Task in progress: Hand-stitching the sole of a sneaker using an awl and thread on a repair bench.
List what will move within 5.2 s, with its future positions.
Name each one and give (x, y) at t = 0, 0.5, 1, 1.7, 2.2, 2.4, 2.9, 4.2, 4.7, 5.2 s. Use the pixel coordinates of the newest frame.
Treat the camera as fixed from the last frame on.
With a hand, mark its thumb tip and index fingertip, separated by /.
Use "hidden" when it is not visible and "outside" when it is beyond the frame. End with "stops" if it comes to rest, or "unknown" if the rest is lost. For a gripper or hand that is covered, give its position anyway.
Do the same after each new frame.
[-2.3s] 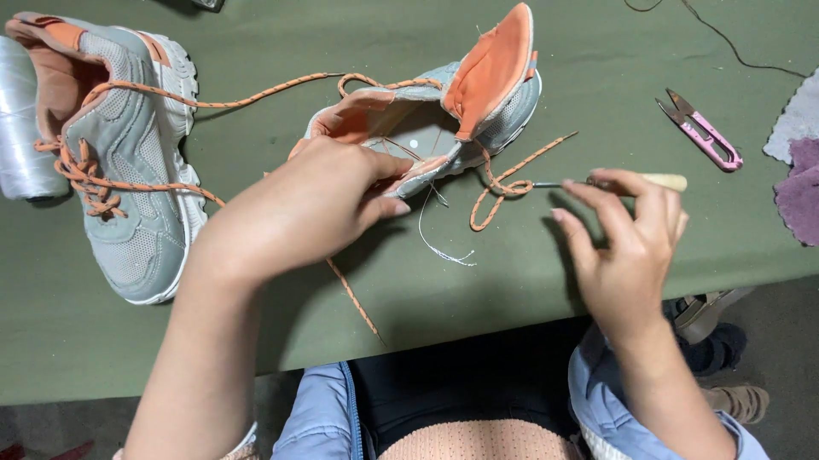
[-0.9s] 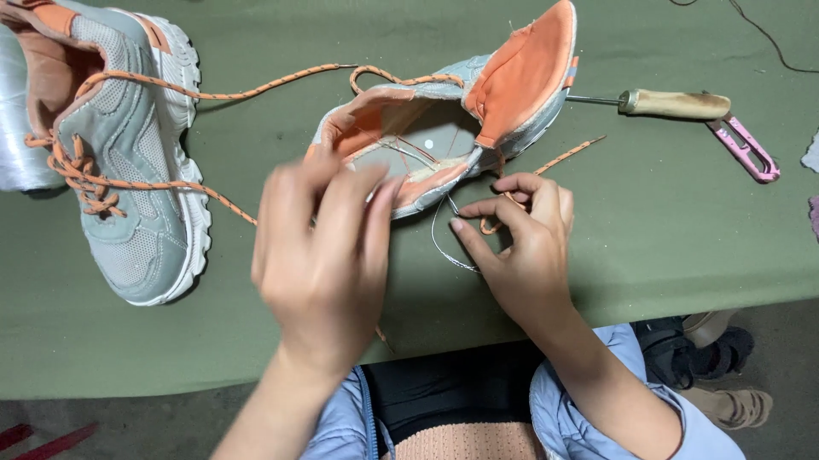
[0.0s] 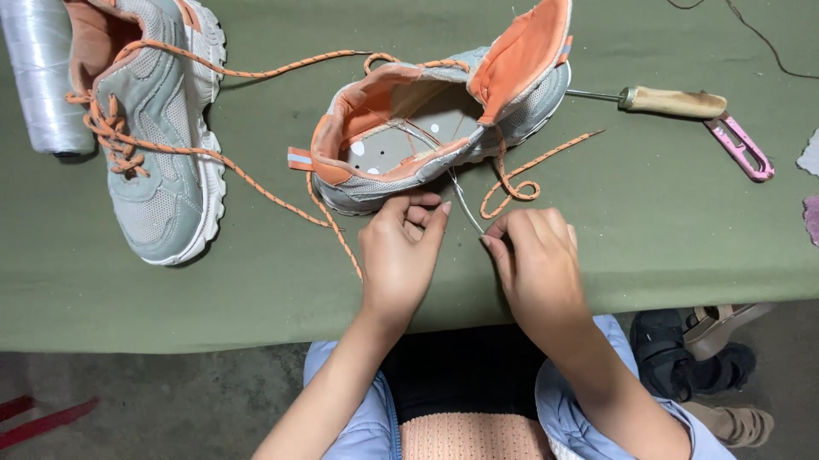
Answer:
white stitching thread: (467, 208) (469, 201) (456, 187) (446, 191) (448, 186) (447, 190) stops
left hand: (441, 207)/(437, 205) (453, 195)/(451, 201) (430, 202)/(431, 201) (433, 201)/(433, 202) (432, 203)/(433, 203) (437, 201)/(439, 203) (430, 200)/(428, 198) (428, 200)/(427, 206) (440, 196)/(445, 209) (437, 195)/(448, 221)
right hand: (486, 238)/(495, 240) (496, 235)/(496, 211) (466, 192)/(475, 190) (453, 182)/(456, 185) (465, 187)/(467, 188) (456, 193)/(461, 191) (455, 193)/(458, 192) (450, 181)/(453, 183) stops

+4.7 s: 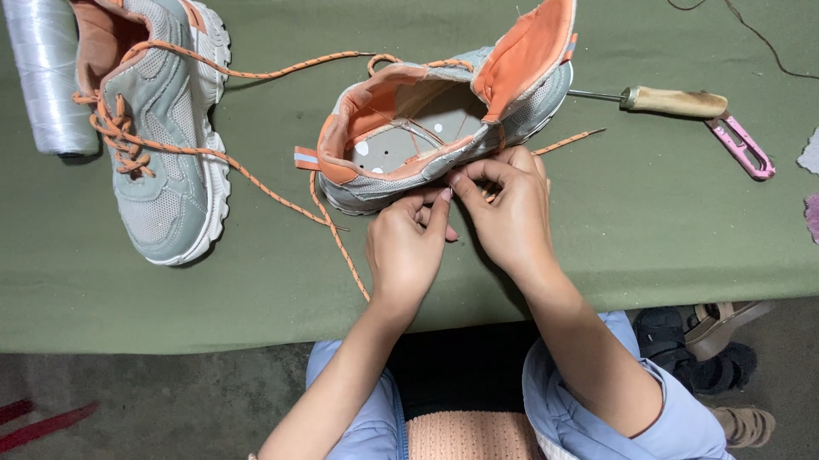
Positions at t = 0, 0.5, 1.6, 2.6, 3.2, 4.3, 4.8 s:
left hand: (444, 195)/(449, 208) (440, 194)/(451, 220) (445, 199)/(446, 199) (442, 198)/(448, 200) (448, 201)/(430, 229) (451, 198)/(450, 209) (443, 204)/(448, 201)

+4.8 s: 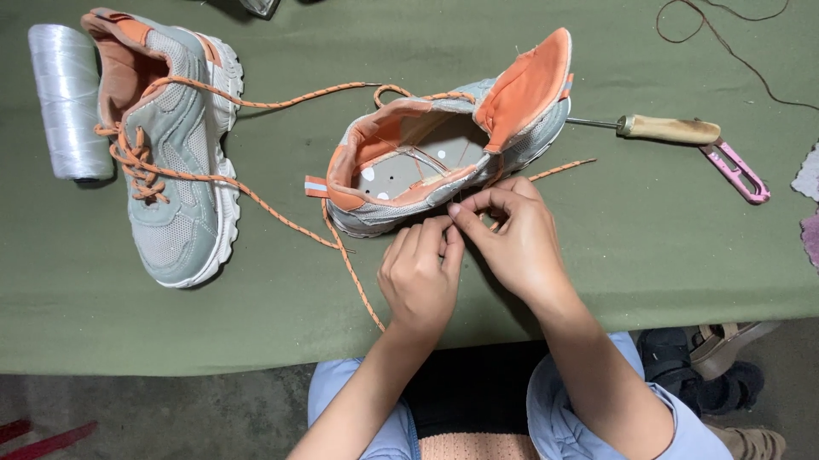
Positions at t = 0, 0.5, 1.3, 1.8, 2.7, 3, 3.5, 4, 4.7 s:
left hand: (444, 227)/(449, 225) (449, 229)/(446, 223) (444, 224)/(441, 232) (441, 222)/(448, 223) (453, 221)/(451, 237) (450, 208)/(468, 238) (454, 211)/(455, 236) (440, 221)/(441, 220) (449, 220)/(451, 218)
right hand: (457, 212)/(461, 211) (461, 213)/(465, 212) (468, 212)/(470, 204) (454, 214)/(457, 209) (464, 210)/(464, 206) (464, 211)/(465, 210) (466, 220)/(466, 214) (468, 226)/(473, 223) (464, 212)/(466, 214)

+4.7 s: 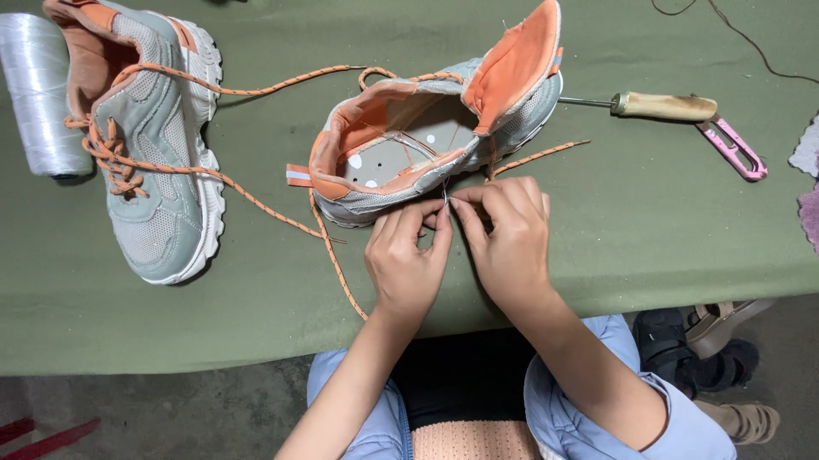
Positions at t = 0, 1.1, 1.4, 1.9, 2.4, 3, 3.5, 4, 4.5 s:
white stitching thread: (445, 197) (448, 196) (444, 197) (437, 201) (443, 213) (446, 225) (439, 212) (429, 226) (433, 221)
left hand: (441, 208)/(443, 205) (434, 202)/(438, 201) (428, 203)/(431, 203) (420, 217)/(424, 212) (433, 240)/(438, 236) (378, 163)/(387, 161) (439, 163)/(436, 152) (437, 163)/(431, 150) (399, 147)/(401, 149)
right hand: (456, 199)/(458, 200) (451, 189)/(457, 199) (453, 191)/(458, 198) (466, 207)/(467, 199) (440, 214)/(444, 214) (447, 242)/(451, 241) (431, 248)/(433, 249) (440, 238)/(443, 242) (435, 241)/(439, 249)

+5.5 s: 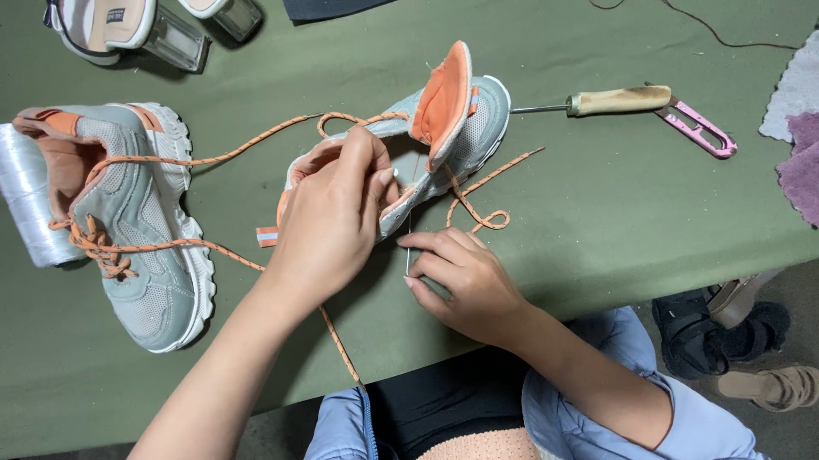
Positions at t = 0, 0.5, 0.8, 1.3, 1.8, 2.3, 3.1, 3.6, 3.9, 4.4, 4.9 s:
unlaced grey and orange sneaker: (403, 164) (405, 156) (401, 155) (393, 161) (397, 175) (407, 183) (427, 205) (417, 202) (416, 203) (437, 213) (435, 226)
white stitching thread: (409, 234) (408, 246) (416, 220) (405, 222) (407, 236) (414, 185) (433, 191) (442, 193) (444, 189) (445, 200) (435, 212)
left hand: (373, 171)/(377, 178) (409, 180)/(394, 177) (367, 157)/(373, 166) (368, 196)/(368, 199) (369, 217)/(364, 223) (401, 216)/(414, 212) (398, 268)/(399, 252) (410, 248)/(409, 242) (419, 251)/(418, 247) (400, 245)/(400, 244) (402, 242)/(402, 243)
right hand: (411, 272)/(418, 280) (403, 267)/(412, 269) (409, 259)/(412, 266) (395, 270)/(400, 279) (405, 265)/(407, 271) (408, 159)/(415, 174) (570, 231)/(571, 240) (444, 192)/(457, 192) (455, 184)/(462, 186) (454, 195)/(456, 202) (435, 220)/(451, 236)

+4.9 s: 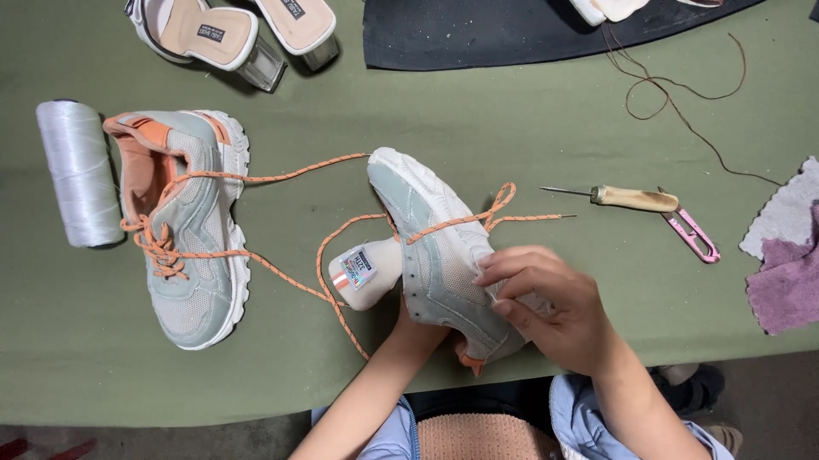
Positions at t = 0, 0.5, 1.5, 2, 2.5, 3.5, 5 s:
unlaced grey and orange sneaker: (444, 258) (444, 264) (445, 262) (446, 263) (448, 254) (447, 250) (450, 202)
white stitching thread: (488, 287) (485, 294) (483, 290) (486, 291) (484, 290) (504, 299) (456, 259)
left hand: (411, 268)/(411, 268) (414, 268)/(414, 270) (413, 272)/(412, 277) (415, 275)/(413, 281) (412, 279)/(410, 286) (453, 313)/(448, 329) (422, 237)/(403, 244)
right hand: (489, 297)/(497, 309) (490, 302)/(493, 313) (492, 301)/(498, 308) (499, 302)/(502, 310) (496, 300)/(502, 308) (513, 293)/(520, 309) (452, 302)/(455, 312)

